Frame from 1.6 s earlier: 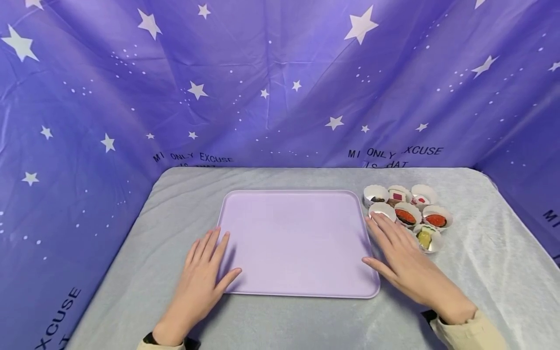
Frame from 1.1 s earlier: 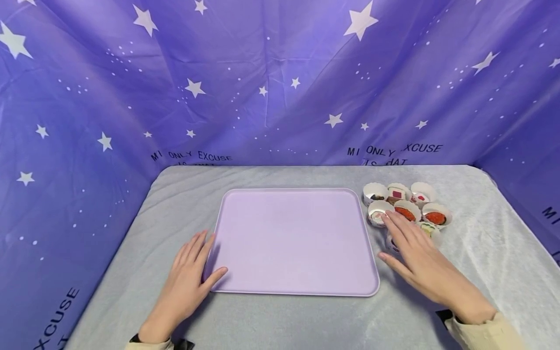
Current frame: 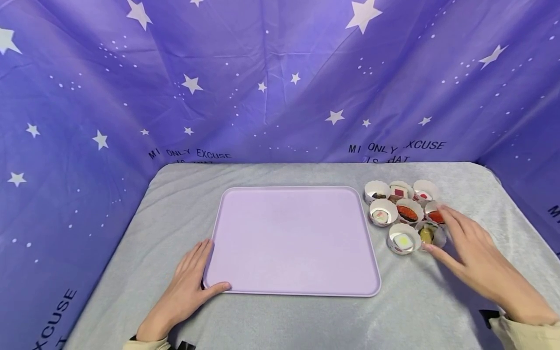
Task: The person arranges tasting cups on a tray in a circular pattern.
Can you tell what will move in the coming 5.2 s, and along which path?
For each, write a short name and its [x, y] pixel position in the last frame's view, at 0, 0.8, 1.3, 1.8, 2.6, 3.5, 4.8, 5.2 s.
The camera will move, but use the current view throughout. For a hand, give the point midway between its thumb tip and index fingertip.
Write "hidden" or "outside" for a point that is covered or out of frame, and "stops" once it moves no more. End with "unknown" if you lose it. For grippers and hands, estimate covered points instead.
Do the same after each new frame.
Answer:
paper cup with yellow egg sushi: [430, 236] [430, 236] [430, 236] [432, 239] [432, 238] [441, 237] [409, 221] [389, 215]
right hand: [436, 228] [443, 239] [443, 242] [439, 241] [433, 239] [444, 238] [413, 222] [395, 216]

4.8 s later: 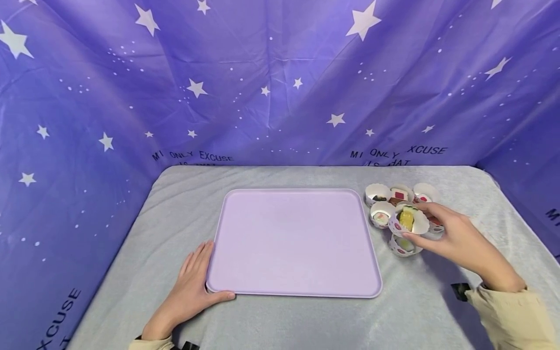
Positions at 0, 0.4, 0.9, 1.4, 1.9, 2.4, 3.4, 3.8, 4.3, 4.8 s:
paper cup with yellow egg sushi: [409, 222] [389, 216] [366, 210] [340, 206] [328, 203] [319, 200] [312, 199] stops
right hand: [413, 224] [395, 217] [369, 212] [342, 206] [330, 203] [320, 201] [316, 198] [318, 195] [323, 194] [332, 191]

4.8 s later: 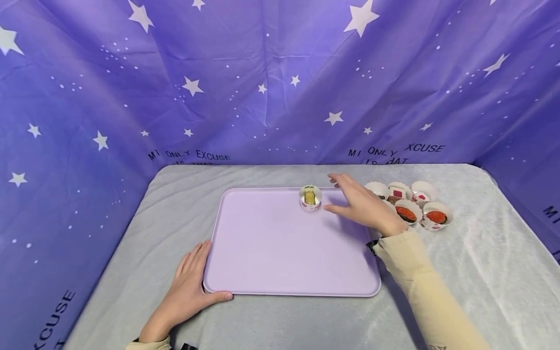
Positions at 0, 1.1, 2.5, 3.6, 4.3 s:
right hand: [330, 190] [367, 191] [399, 218] [417, 239] [409, 243]

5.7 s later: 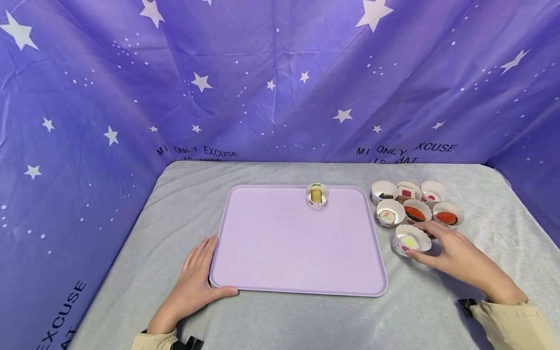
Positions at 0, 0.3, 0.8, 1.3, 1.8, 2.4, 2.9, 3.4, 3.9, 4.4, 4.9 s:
paper cup with green-centered sushi roll: [411, 240] [407, 239] [395, 233] [376, 228] [363, 224] [348, 219] [341, 216] [337, 214] stops
right hand: [413, 242] [409, 240] [396, 236] [378, 229] [365, 226] [351, 220] [343, 216] [340, 214] [338, 214] [336, 214] [343, 208]

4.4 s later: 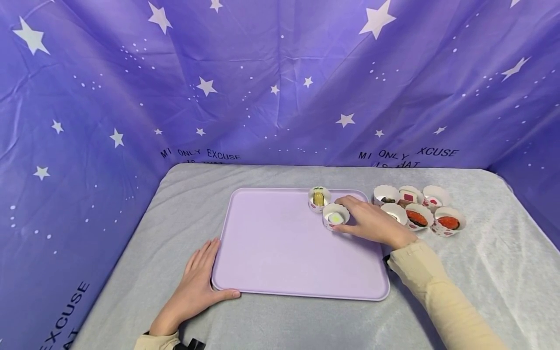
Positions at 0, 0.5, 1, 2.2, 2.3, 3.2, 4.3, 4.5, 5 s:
right hand: [338, 217] [345, 211] [356, 211] [405, 211] [409, 212] [443, 215] [452, 217] [450, 219] [449, 221]

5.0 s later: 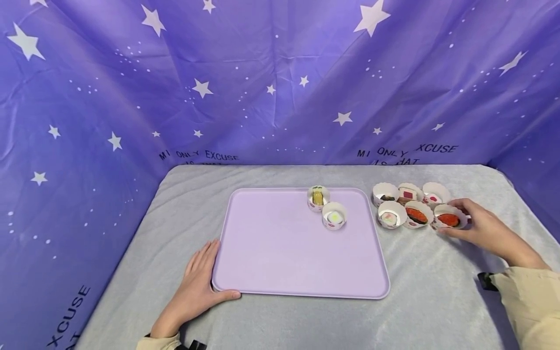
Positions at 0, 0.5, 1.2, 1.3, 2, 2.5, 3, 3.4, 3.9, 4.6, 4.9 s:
paper cup with red roe sushi: [449, 219] [450, 219] [459, 219] [460, 219] [462, 215] [456, 210] [440, 211] [427, 211] [409, 215] [378, 225] [367, 229]
right hand: [449, 219] [450, 218] [459, 219] [460, 219] [462, 214] [458, 210] [441, 211] [428, 211] [409, 217] [379, 226] [369, 231]

